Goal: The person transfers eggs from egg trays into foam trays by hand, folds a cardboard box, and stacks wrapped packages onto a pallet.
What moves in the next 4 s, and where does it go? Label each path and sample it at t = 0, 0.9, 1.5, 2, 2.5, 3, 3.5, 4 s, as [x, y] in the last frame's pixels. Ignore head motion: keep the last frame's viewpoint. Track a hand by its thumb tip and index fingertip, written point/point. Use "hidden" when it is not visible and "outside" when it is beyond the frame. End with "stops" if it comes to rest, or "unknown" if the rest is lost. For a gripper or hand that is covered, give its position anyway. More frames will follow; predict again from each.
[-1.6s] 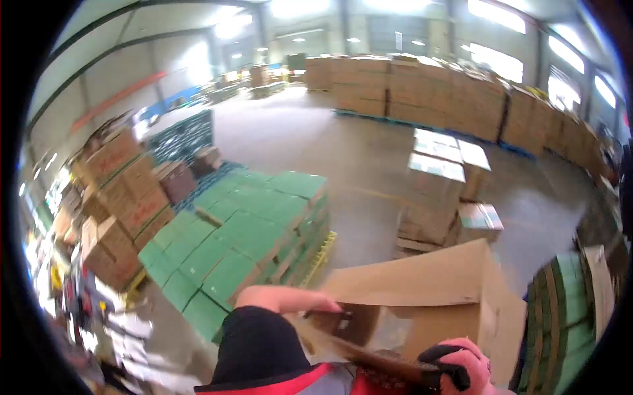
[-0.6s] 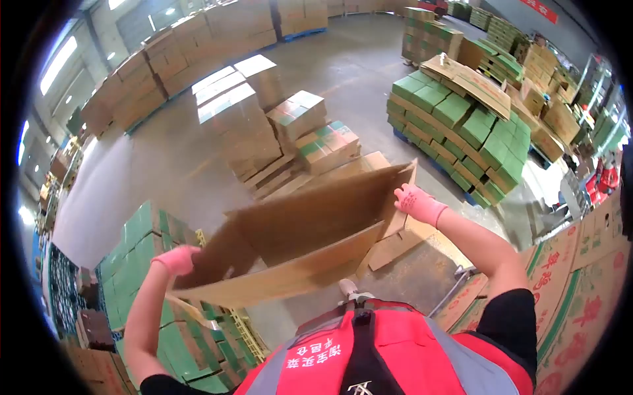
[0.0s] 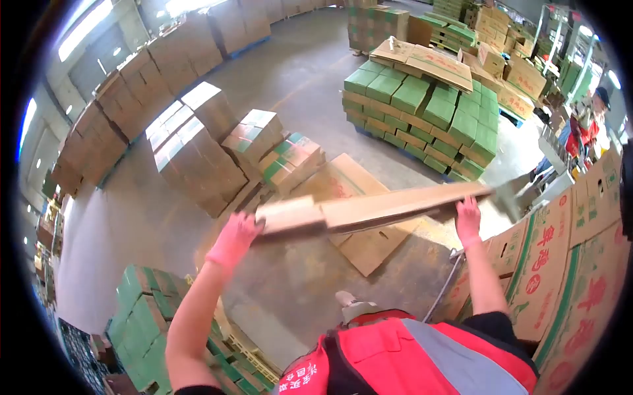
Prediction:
left hand: [246, 234]/[258, 222] [254, 352]/[251, 346] [277, 289]/[274, 284] [294, 195]/[296, 190] [274, 193]/[280, 190] [278, 218]/[284, 214] [334, 305]/[344, 302] [373, 384]/[378, 385]
right hand: [461, 209]/[460, 207] [355, 274]/[359, 274] [400, 254]/[402, 256] [402, 172]/[402, 176] [368, 267]/[371, 272] [356, 293]/[357, 295] [319, 373]/[324, 370] outside

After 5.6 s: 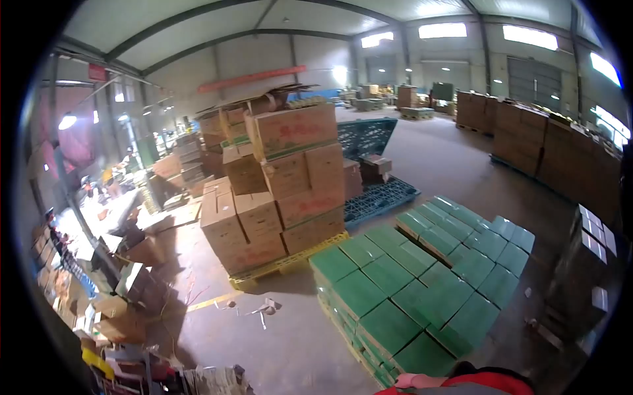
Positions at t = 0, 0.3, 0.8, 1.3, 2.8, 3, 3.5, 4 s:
left hand: outside [264, 384]/[265, 382] [244, 361]/[244, 365] [239, 367]/[243, 373] [284, 280]/[290, 280] [292, 282]/[296, 282] [280, 321]/[287, 322] [237, 328]/[241, 332]
right hand: [395, 386]/[397, 386] [349, 364]/[354, 365] [310, 297]/[314, 299] [248, 286]/[251, 286] [211, 337]/[213, 341] [220, 341]/[218, 344] [185, 330]/[188, 334] [178, 377]/[191, 380]

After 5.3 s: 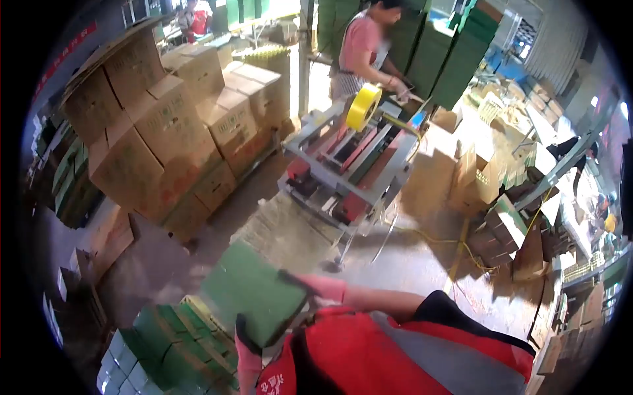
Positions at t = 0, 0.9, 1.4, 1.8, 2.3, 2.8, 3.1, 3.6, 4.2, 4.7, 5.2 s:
green taped package: [252, 291] [227, 366] [183, 386] [155, 366] [160, 364] stops
green taped package: hidden [293, 214] [152, 309] [126, 333] [140, 331] stops
green taped package: hidden hidden hidden hidden hidden [276, 220] [290, 212] [286, 286] [254, 351] outside outside
green taped package: hidden hidden hidden hidden hidden hidden hidden hidden [311, 198] [297, 209] [216, 382]
left hand: [240, 319]/[248, 311] [226, 387]/[227, 381] outside [165, 379]/[166, 374] [163, 372]/[175, 376] outside/[234, 394] [255, 386]/[257, 385] [265, 306]/[273, 301] [256, 372]/[258, 360] outside outside
right hand: [289, 280]/[282, 278] [308, 218]/[298, 221] [167, 297]/[173, 299] [117, 314]/[125, 317] [142, 311]/[145, 306] [263, 276]/[266, 272] [302, 224]/[300, 229] [319, 292]/[319, 276] [338, 212]/[331, 217] [321, 205]/[314, 212] outside/[231, 394]

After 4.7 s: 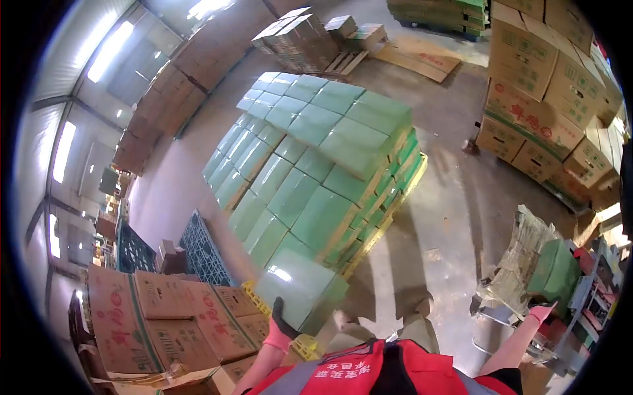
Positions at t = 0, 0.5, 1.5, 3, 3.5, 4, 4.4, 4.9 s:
green taped package: [300, 288] [252, 206] [288, 154] stops
green taped package: [554, 272] [369, 216] [329, 181] stops
green taped package: hidden hidden [546, 271] [239, 140] [263, 138] stops
green taped package: hidden hidden hidden hidden [550, 278] [550, 278] [539, 262] [242, 171]
left hand: [279, 298]/[297, 292] [239, 212]/[257, 210] [301, 195]/[312, 197] [236, 145]/[250, 145] [258, 164]/[260, 160] [307, 230]/[312, 223] [331, 262]/[339, 252] [229, 186]/[239, 188]
right hand: [559, 299]/[551, 291] [365, 242]/[359, 234] [447, 259]/[458, 259] [281, 186]/[287, 174] [297, 212]/[305, 203] [517, 295]/[511, 296] [528, 280]/[528, 268] [271, 190]/[281, 174]

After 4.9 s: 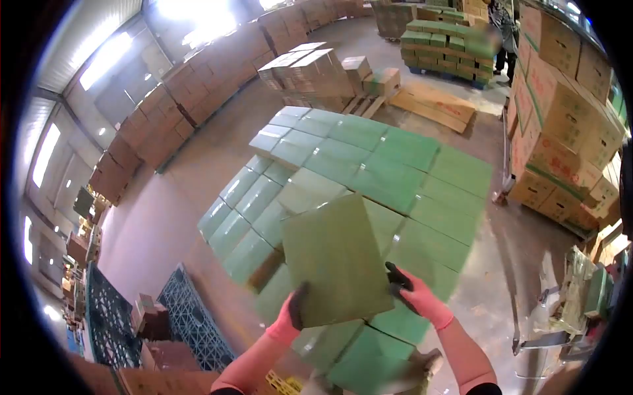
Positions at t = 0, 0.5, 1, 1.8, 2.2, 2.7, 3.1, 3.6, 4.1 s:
green taped package: [334, 259] [252, 176] [270, 175] stops
green taped package: [598, 291] [598, 291] [598, 291] [602, 288] [570, 297] [523, 322] [409, 301] [189, 224] [197, 194]
green taped package: hidden hidden hidden hidden hidden [604, 288] [520, 249] [192, 192] [219, 168]
left hand: [306, 284]/[319, 283] [243, 184]/[255, 185] [291, 196]/[288, 186] [502, 300]/[502, 295] [530, 302]/[530, 304] [478, 340]/[474, 341] [355, 319]/[366, 317] [194, 250]/[204, 246] [203, 206]/[210, 206]
right hand: [404, 290]/[407, 262] [393, 254]/[406, 236] [387, 249]/[401, 238] [595, 302]/[588, 301] [565, 330]/[564, 318] [596, 304]/[593, 298] [530, 294]/[530, 280] [226, 181]/[236, 181] [240, 157]/[242, 155]

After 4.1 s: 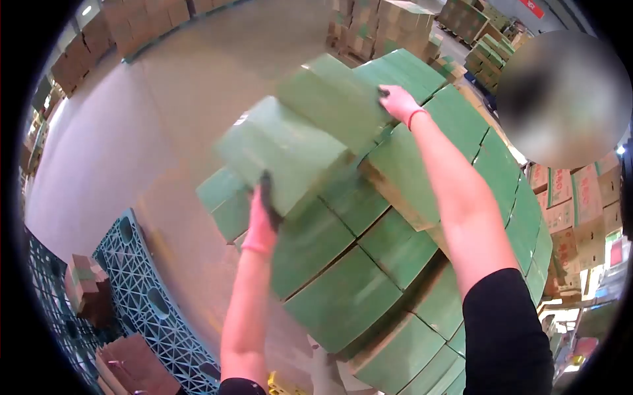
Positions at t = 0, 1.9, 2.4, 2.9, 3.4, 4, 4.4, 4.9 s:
green taped package: [282, 158] hidden hidden hidden [290, 148] [290, 148] [290, 148] hidden
green taped package: [331, 99] hidden hidden hidden [356, 112] [356, 112] [356, 112] hidden
green taped package: hidden [548, 360] [530, 364] [540, 365] outside [390, 248] [399, 241] [399, 241]
green taped package: hidden hidden hidden [565, 350] [568, 340] [475, 325] [453, 292] [453, 292]
left hand: [260, 179]/[265, 176] [535, 369]/[533, 370] [531, 374]/[527, 373] [539, 375]/[533, 375] outside [391, 282]/[389, 265] [425, 315]/[404, 304] [497, 340]/[490, 330]
right hand: [381, 100]/[378, 95] [541, 381]/[540, 374] [545, 375]/[541, 368] [554, 355]/[551, 351] [551, 350]/[548, 346] [505, 318]/[493, 305] [473, 322]/[481, 303] [550, 338]/[548, 336]

